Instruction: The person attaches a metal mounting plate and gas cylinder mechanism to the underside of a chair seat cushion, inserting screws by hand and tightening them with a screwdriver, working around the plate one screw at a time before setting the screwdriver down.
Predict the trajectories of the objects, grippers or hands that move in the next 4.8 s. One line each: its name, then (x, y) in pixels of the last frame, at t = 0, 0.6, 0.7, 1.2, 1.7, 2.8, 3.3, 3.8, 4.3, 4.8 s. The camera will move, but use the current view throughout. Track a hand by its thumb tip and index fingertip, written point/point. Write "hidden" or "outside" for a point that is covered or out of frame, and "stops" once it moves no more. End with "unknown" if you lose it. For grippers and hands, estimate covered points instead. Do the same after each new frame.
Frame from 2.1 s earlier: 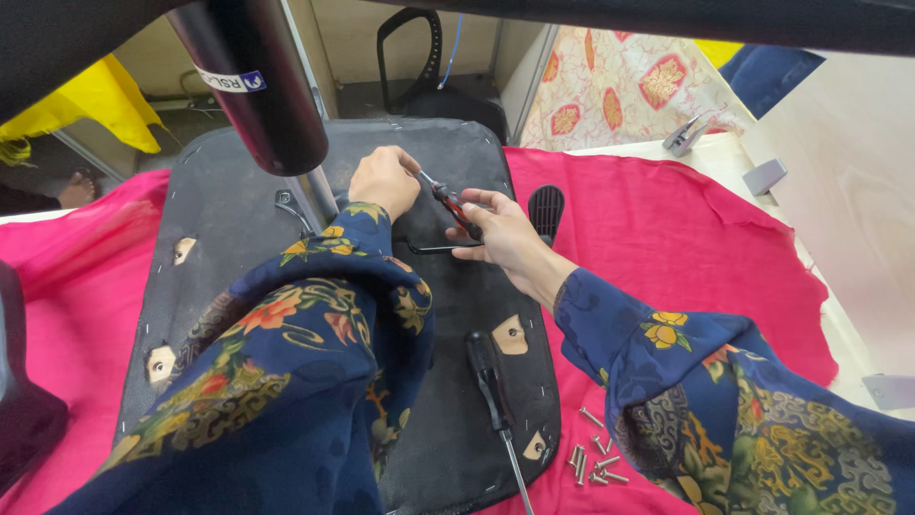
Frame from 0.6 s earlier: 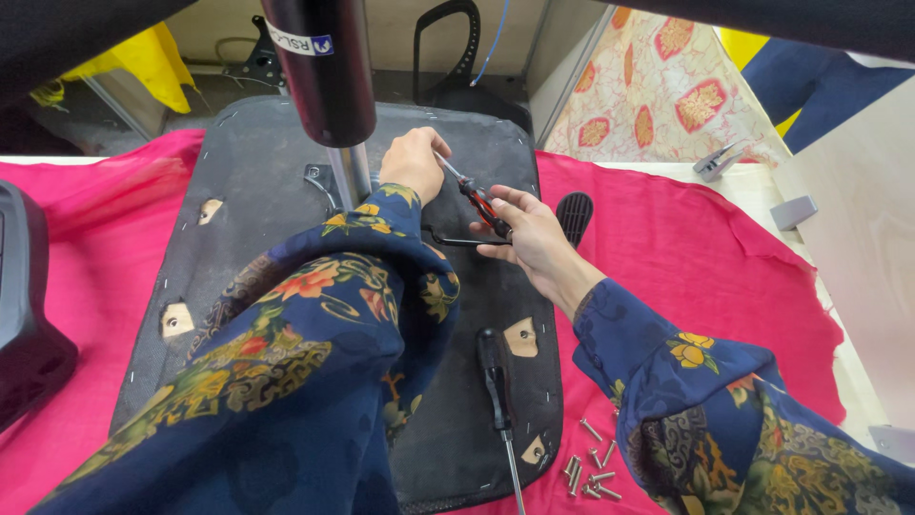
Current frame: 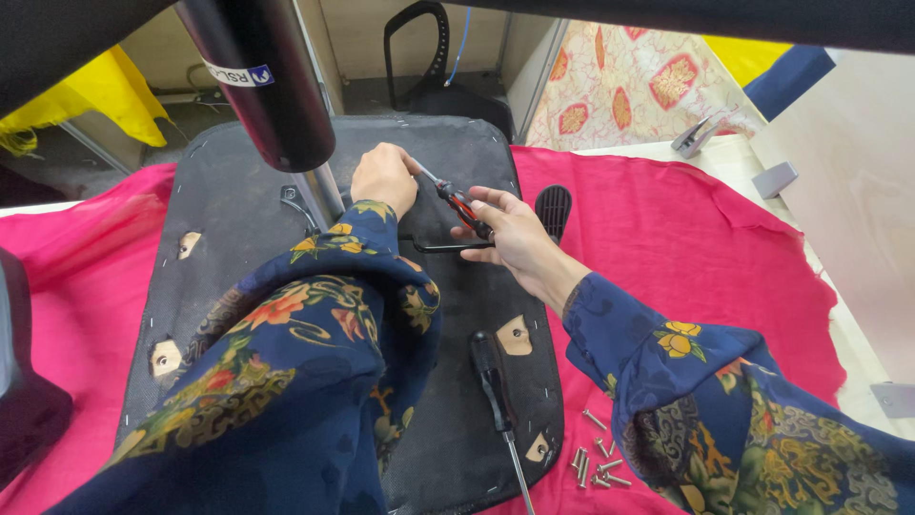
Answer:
left hand: (407, 178)/(418, 170) (410, 178)/(402, 158) (404, 177)/(406, 153) (417, 177)/(397, 153) (421, 173)/(411, 147) (407, 175)/(405, 161) (416, 173)/(403, 163) (423, 174)/(423, 155) (412, 175)/(417, 164) (407, 176)/(410, 163)

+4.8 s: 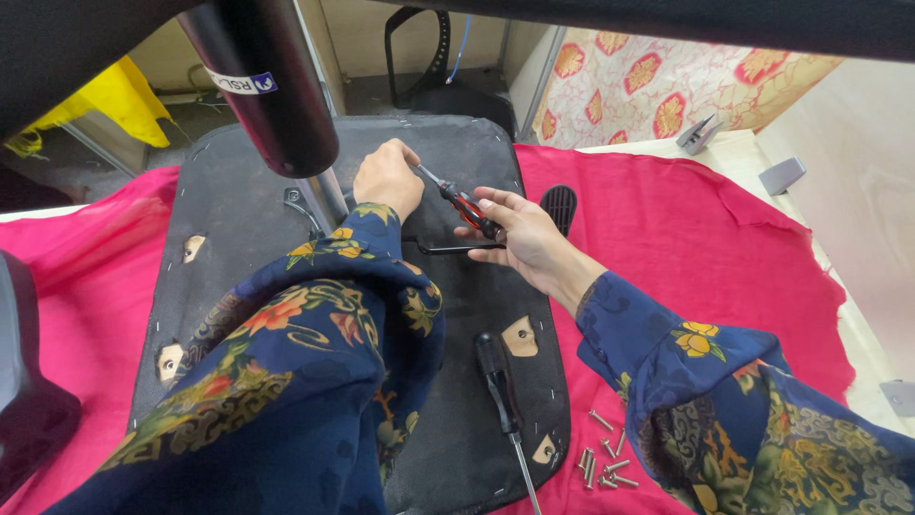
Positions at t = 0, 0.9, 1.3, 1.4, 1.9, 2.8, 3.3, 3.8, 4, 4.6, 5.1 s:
red and black screwdriver: (457, 200) (460, 198) (467, 194) (474, 169) (444, 125) (409, 109) (411, 105) (414, 116) (418, 128) (419, 124) (420, 120)
left hand: (408, 176)/(412, 164) (418, 179)/(409, 153) (411, 182)/(409, 155) (414, 187)/(409, 154) (409, 184)/(411, 179) (424, 199)/(385, 176) (409, 248)/(406, 245) (400, 252)/(397, 252) (402, 254)/(396, 255) (411, 254)/(398, 260) (413, 253)/(403, 263)
right hand: (485, 202)/(477, 192) (490, 202)/(481, 193) (498, 197)/(490, 186) (489, 178)/(494, 162) (447, 95)/(462, 79) (404, 60)/(394, 31) (398, 40)/(387, 34) (409, 57)/(401, 46) (408, 69)/(414, 73) (409, 79)/(412, 50) (415, 65)/(403, 39)

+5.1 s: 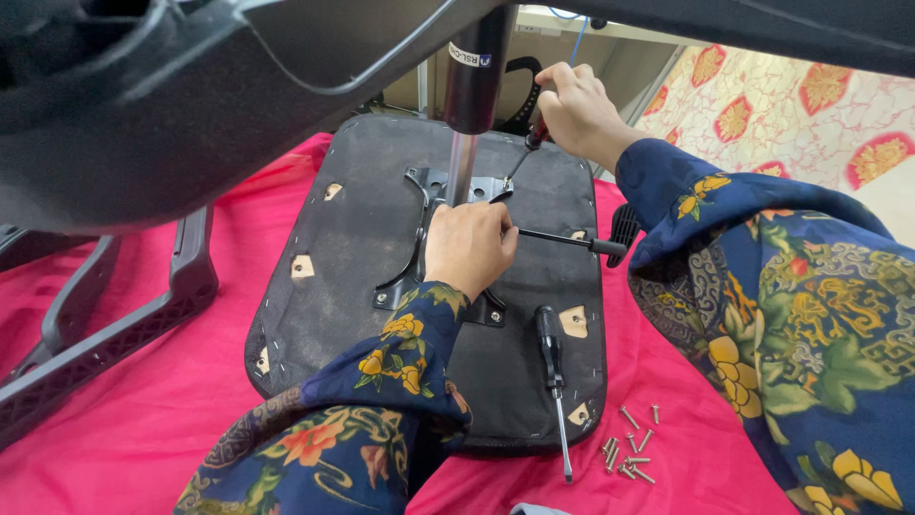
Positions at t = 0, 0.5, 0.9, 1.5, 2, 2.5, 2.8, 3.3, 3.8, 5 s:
red and black screwdriver: (536, 136) (534, 139) (534, 133) (529, 135) (516, 147) (521, 142) (521, 141) (532, 136) (536, 136) (555, 146)
right hand: (546, 94)/(541, 75) (541, 107)/(539, 91) (537, 99)/(549, 90) (531, 98)/(517, 80) (512, 104)/(509, 86) (519, 92)/(520, 84) (522, 99)/(517, 103) (540, 90)/(535, 100) (548, 112)/(551, 100) (578, 111)/(578, 90)

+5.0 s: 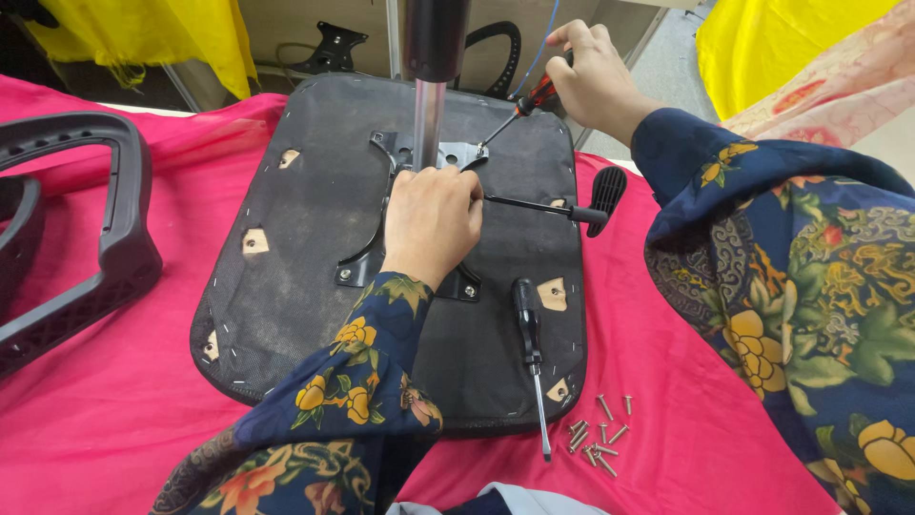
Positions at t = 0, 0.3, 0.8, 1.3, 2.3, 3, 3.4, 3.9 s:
red and black screwdriver: (530, 100) (511, 88) (499, 90) (497, 90) (500, 93) stops
right hand: (555, 58)/(555, 35) (524, 59)/(524, 44) (498, 44)/(499, 34) (496, 39)/(494, 32) (506, 39)/(497, 33) (498, 55)/(499, 50) (506, 48)/(501, 22) (508, 45)/(500, 25)

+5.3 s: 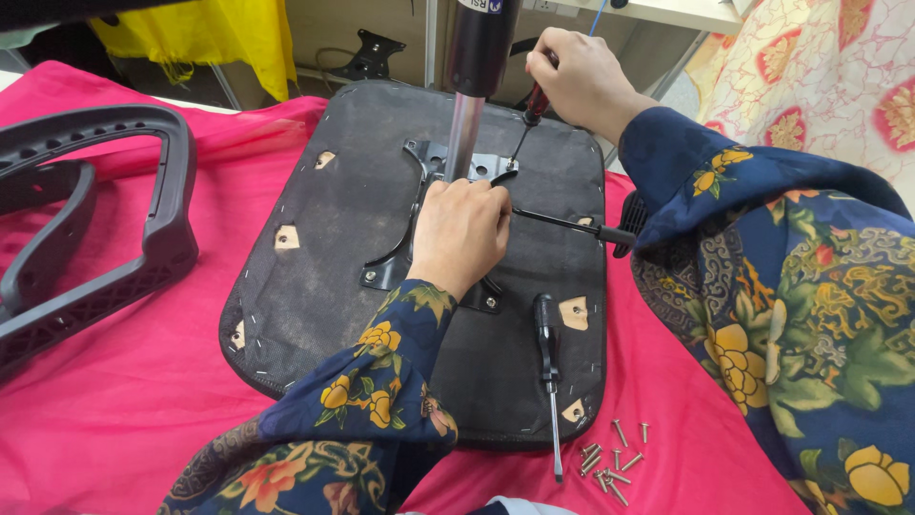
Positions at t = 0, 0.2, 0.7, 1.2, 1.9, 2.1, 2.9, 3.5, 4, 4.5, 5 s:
red and black screwdriver: (535, 107) (532, 109) (527, 102) (536, 90) (534, 88) (547, 90) (546, 101) (549, 101) (537, 107) (542, 101) (544, 102)
left hand: (504, 213)/(498, 219) (503, 212)/(497, 218) (503, 209)/(497, 215) (503, 202)/(495, 206) (506, 210)/(498, 212) (504, 215)/(489, 202) (491, 252)/(482, 206) stops
right hand: (536, 56)/(538, 63) (536, 53)/(528, 43) (531, 42)/(522, 42) (555, 25)/(535, 22) (545, 36)/(529, 28) (567, 34)/(548, 9) (549, 69)/(555, 67) (557, 63)/(560, 63) (543, 78)/(540, 69) (545, 68)/(543, 66) (546, 64)/(539, 55)

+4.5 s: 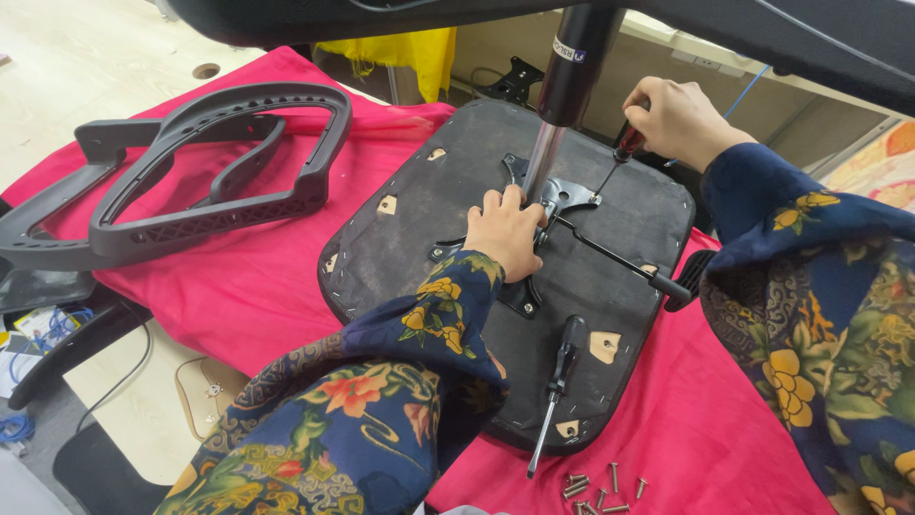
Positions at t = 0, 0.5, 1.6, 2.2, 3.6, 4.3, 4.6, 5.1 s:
right hand: (635, 115)/(636, 114) (637, 112)/(635, 103) (618, 124)/(631, 104) (621, 132)/(628, 126) (628, 124)/(632, 123) (632, 126)/(641, 126) (633, 124)/(643, 112) (641, 138)/(645, 117)

